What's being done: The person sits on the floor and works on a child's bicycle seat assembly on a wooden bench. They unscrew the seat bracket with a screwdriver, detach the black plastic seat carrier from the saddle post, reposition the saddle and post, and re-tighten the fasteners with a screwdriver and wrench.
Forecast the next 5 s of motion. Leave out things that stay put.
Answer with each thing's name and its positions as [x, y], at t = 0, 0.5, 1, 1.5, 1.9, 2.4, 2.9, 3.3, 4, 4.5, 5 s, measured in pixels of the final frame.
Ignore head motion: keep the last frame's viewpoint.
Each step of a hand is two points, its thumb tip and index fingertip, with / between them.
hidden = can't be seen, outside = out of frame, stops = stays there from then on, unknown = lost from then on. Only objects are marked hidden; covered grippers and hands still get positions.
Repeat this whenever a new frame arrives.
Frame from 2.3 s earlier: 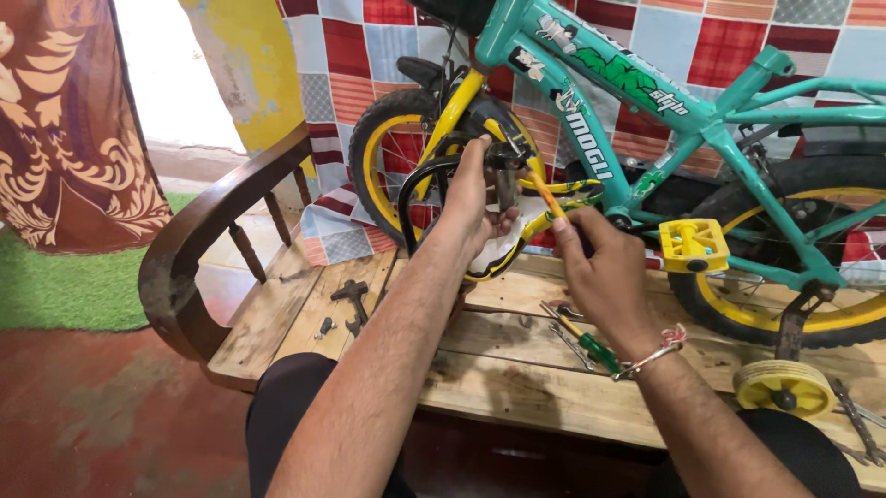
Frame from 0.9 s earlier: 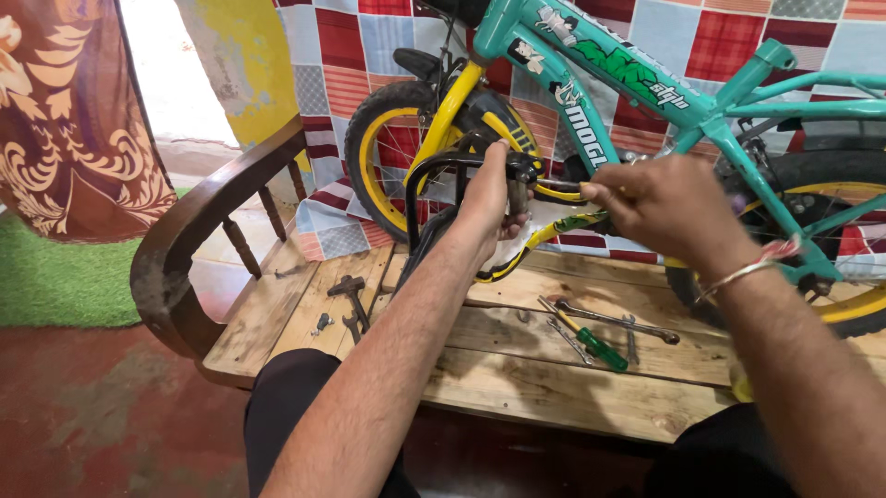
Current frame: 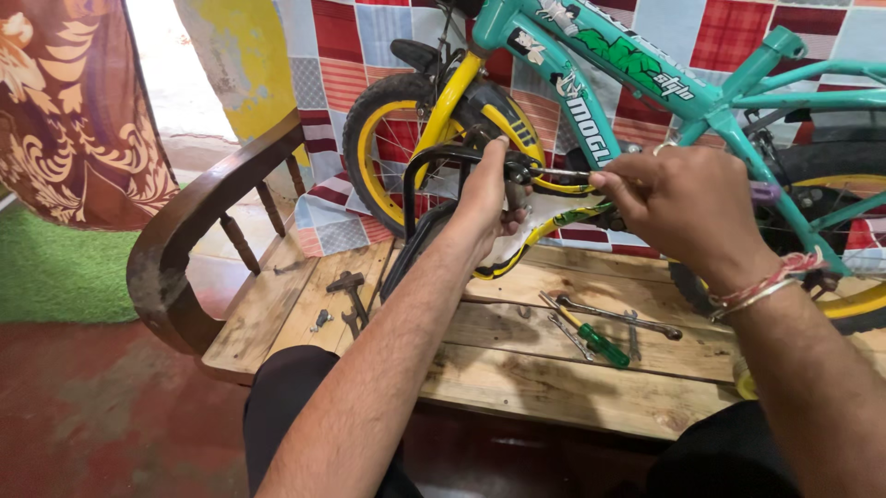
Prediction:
yellow and purple screwdriver: [634, 181] [627, 174] [613, 171] [611, 164] [614, 163] [628, 170] [627, 193] [599, 209] [589, 211] [594, 205] [613, 205]
yellow-green saddle with metal post: [533, 225] [536, 227] [535, 231] [538, 234] [540, 238] [541, 245] [540, 234] [539, 243] [543, 232] [531, 250] [546, 251]
black seat carrier with tube bracket: [418, 235] [417, 235] [420, 235] [423, 237] [427, 238] [425, 234] [433, 238] [439, 246] [450, 253] [446, 285] [488, 289]
left hand: [502, 138]/[527, 173] [512, 143]/[534, 187] [515, 147]/[537, 190] [518, 147]/[541, 195] [522, 150]/[548, 198] [531, 146]/[547, 199] [533, 147]/[545, 183] [550, 155]/[557, 187] [543, 173]/[508, 181] [555, 188]/[559, 145] [469, 123]/[454, 100]
right hand: [593, 181]/[608, 180] [579, 188]/[607, 181] [565, 188]/[606, 185] [567, 187]/[607, 178] [567, 185]/[610, 169] [581, 190]/[633, 183] [576, 192]/[599, 184] [547, 216]/[563, 189] [552, 201]/[566, 186] [554, 204]/[550, 186] [574, 204]/[577, 198]

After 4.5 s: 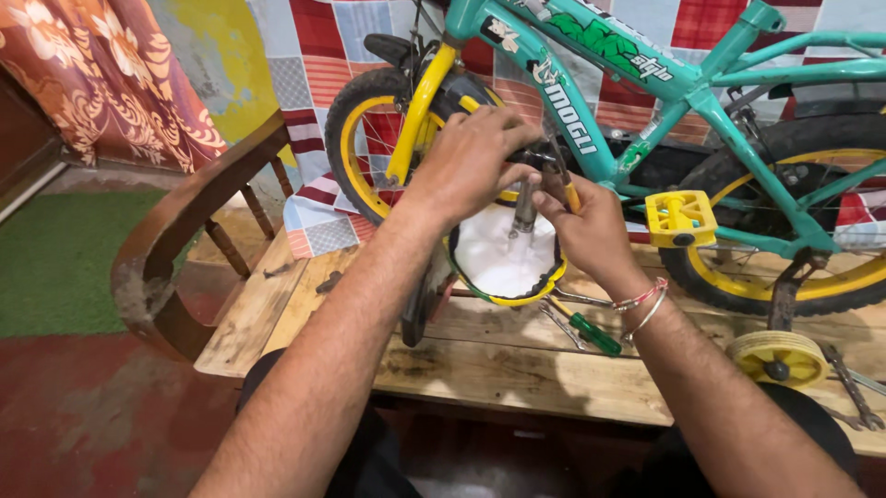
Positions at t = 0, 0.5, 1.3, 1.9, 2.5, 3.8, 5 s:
yellow and purple screwdriver: [573, 198] [595, 197] [578, 190] [536, 181] [543, 187] [577, 169] [628, 145]
yellow-green saddle with metal post: [512, 245] [530, 245] [510, 242] [490, 249] [487, 236] [529, 216] [523, 197]
black seat carrier with tube bracket: [426, 284] [469, 286] [492, 324] [489, 326] [441, 306] [461, 273] [474, 276]
left hand: [532, 182]/[535, 138] [441, 119]/[426, 96] [434, 173]/[420, 155] [468, 175]/[452, 141] [497, 163]/[492, 124] [541, 160]/[530, 131] [535, 143]/[519, 123]
right hand: [533, 198]/[529, 180] [555, 197]/[559, 190] [536, 194]/[537, 186] [495, 195]/[497, 178] [508, 187]/[515, 160] [541, 180]/[543, 162] [590, 160]/[609, 161]

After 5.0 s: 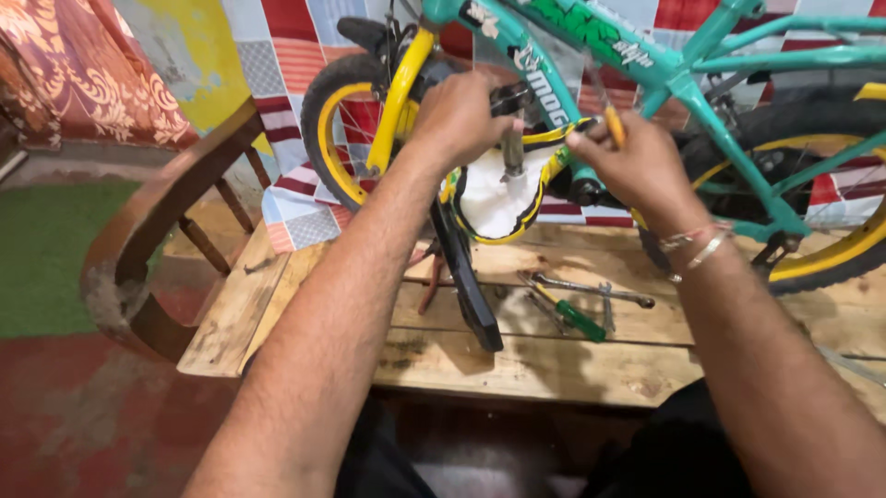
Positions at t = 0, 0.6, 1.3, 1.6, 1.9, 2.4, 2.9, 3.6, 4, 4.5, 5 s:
yellow and purple screwdriver: [616, 129] [642, 63] [612, 51] [607, 57] [595, 44] [597, 39] [590, 49] [590, 44] [592, 49] [597, 51] [592, 45]
yellow-green saddle with metal post: [509, 184] [525, 181] [537, 188] [528, 181] [528, 186] [533, 187] [536, 188] [539, 190] [542, 191] [539, 189] [534, 191]
black seat carrier with tube bracket: [460, 266] [477, 272] [487, 280] [486, 274] [485, 278] [487, 280] [485, 282] [488, 283] [490, 282] [487, 280] [483, 278]
left hand: [521, 127]/[504, 106] [540, 122]/[517, 92] [552, 130]/[524, 114] [542, 128]/[519, 110] [541, 129]/[522, 109] [546, 131]/[521, 113] [549, 132]/[520, 114] [546, 129]/[527, 115] [548, 130]/[531, 119] [554, 131]/[532, 112] [549, 133]/[522, 120]
right hand: [577, 144]/[596, 145] [657, 63]/[638, 41] [636, 39]/[629, 36] [628, 60]/[622, 59] [619, 37]/[608, 35] [625, 29]/[625, 25] [617, 31]/[628, 32] [617, 19]/[622, 16] [626, 33]/[636, 35] [627, 50]/[639, 39] [619, 43]/[627, 35]

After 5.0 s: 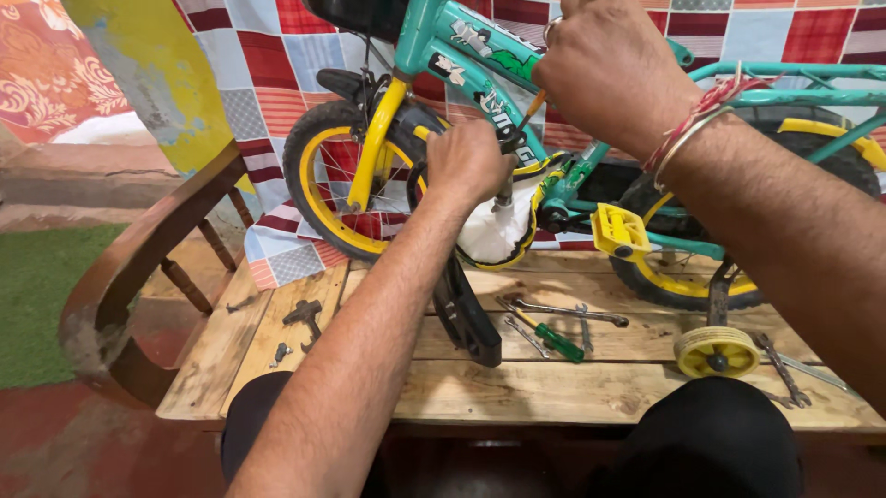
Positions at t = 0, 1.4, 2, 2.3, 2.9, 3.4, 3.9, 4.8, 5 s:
yellow and purple screwdriver: [545, 89] [536, 95] [536, 84] [519, 88] [523, 91] [509, 76] [520, 89] [540, 93] [549, 93]
yellow-green saddle with metal post: [504, 217] [500, 213] [491, 210] [489, 210] [488, 206] [493, 206] [507, 210] [508, 232] [507, 231]
left hand: [514, 164]/[489, 153] [509, 163]/[482, 137] [498, 162]/[466, 119] [497, 159]/[466, 114] [490, 152]/[450, 115] [491, 156]/[468, 127] [499, 155]/[480, 132] [495, 147]/[478, 108] [493, 146]/[477, 111]
right hand: [568, 87]/[574, 80] [559, 102]/[578, 91] [564, 77]/[570, 75] [550, 78]/[559, 74] [556, 89]/[565, 88] [535, 57]/[543, 56] [545, 64]/[549, 63] [544, 110]/[563, 107] [543, 109]/[561, 109]

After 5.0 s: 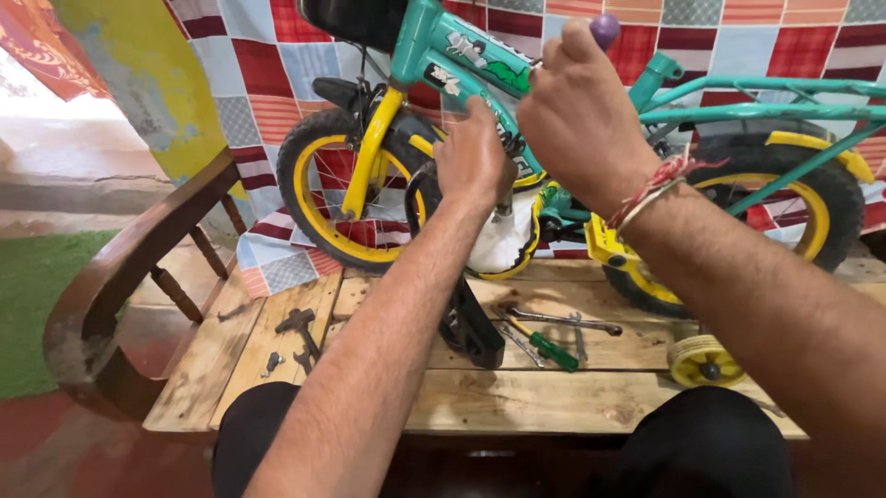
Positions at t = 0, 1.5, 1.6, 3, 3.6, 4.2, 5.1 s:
yellow and purple screwdriver: [551, 97] [501, 195] [495, 196] [435, 309] [436, 311] [447, 321] [468, 312]
yellow-green saddle with metal post: [508, 234] [447, 232] [441, 234] [424, 308] [425, 311] [435, 316] [427, 328]
black seat carrier with tube bracket: [465, 314] [421, 307] [420, 311] [513, 290] [511, 291] [509, 296] [420, 305]
left hand: [494, 150]/[479, 115] [427, 177]/[416, 162] [425, 183]/[414, 166] [357, 272]/[407, 288] [368, 270]/[415, 300] [362, 272]/[397, 277] [399, 324]/[406, 327]
right hand: [546, 113]/[563, 113] [471, 187]/[459, 191] [464, 191]/[455, 199] [408, 315]/[415, 277] [412, 319]/[411, 282] [417, 323]/[428, 293] [431, 341]/[416, 300]

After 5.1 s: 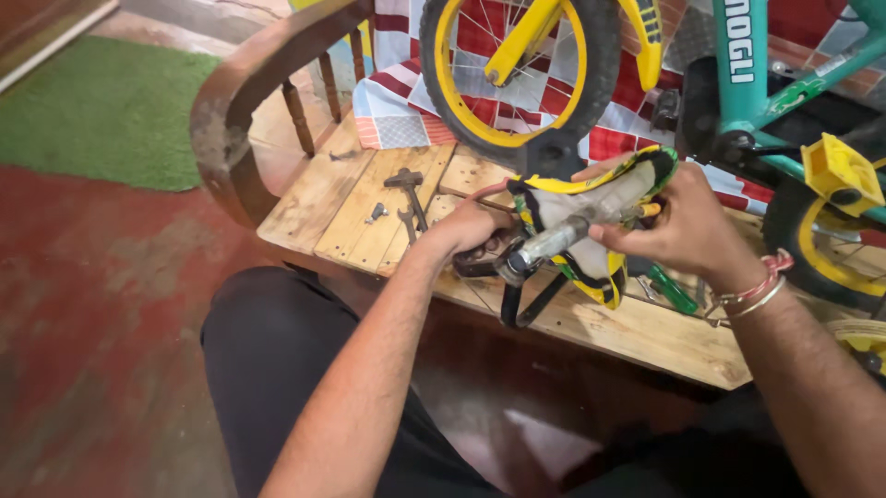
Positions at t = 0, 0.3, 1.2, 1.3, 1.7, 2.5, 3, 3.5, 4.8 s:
yellow and purple screwdriver: [651, 210] [615, 212] [609, 177] [612, 180] [600, 181] [584, 179] [588, 180] [614, 246] [574, 256]
yellow-green saddle with metal post: [588, 219] [544, 200] [508, 174] [509, 176] [506, 177] [498, 172] stops
black seat carrier with tube bracket: [543, 208] [471, 167] [425, 97] [426, 101] [410, 102] [394, 96] [390, 103] [382, 110] [381, 108]
left hand: [514, 222]/[518, 227] [444, 173]/[435, 205] [428, 162]/[421, 165] [433, 167]/[424, 168] [426, 188]/[432, 196] [522, 234]/[507, 237] [513, 203]/[519, 141] [510, 188]/[523, 143] [507, 191]/[542, 144]
right hand: [590, 234]/[584, 183] [566, 240]/[556, 175] [564, 194]/[563, 166] [566, 195]/[565, 167] [561, 194]/[563, 168] [549, 180]/[554, 157] [565, 183]/[561, 182] [617, 260]/[613, 255] [576, 278]/[571, 250]

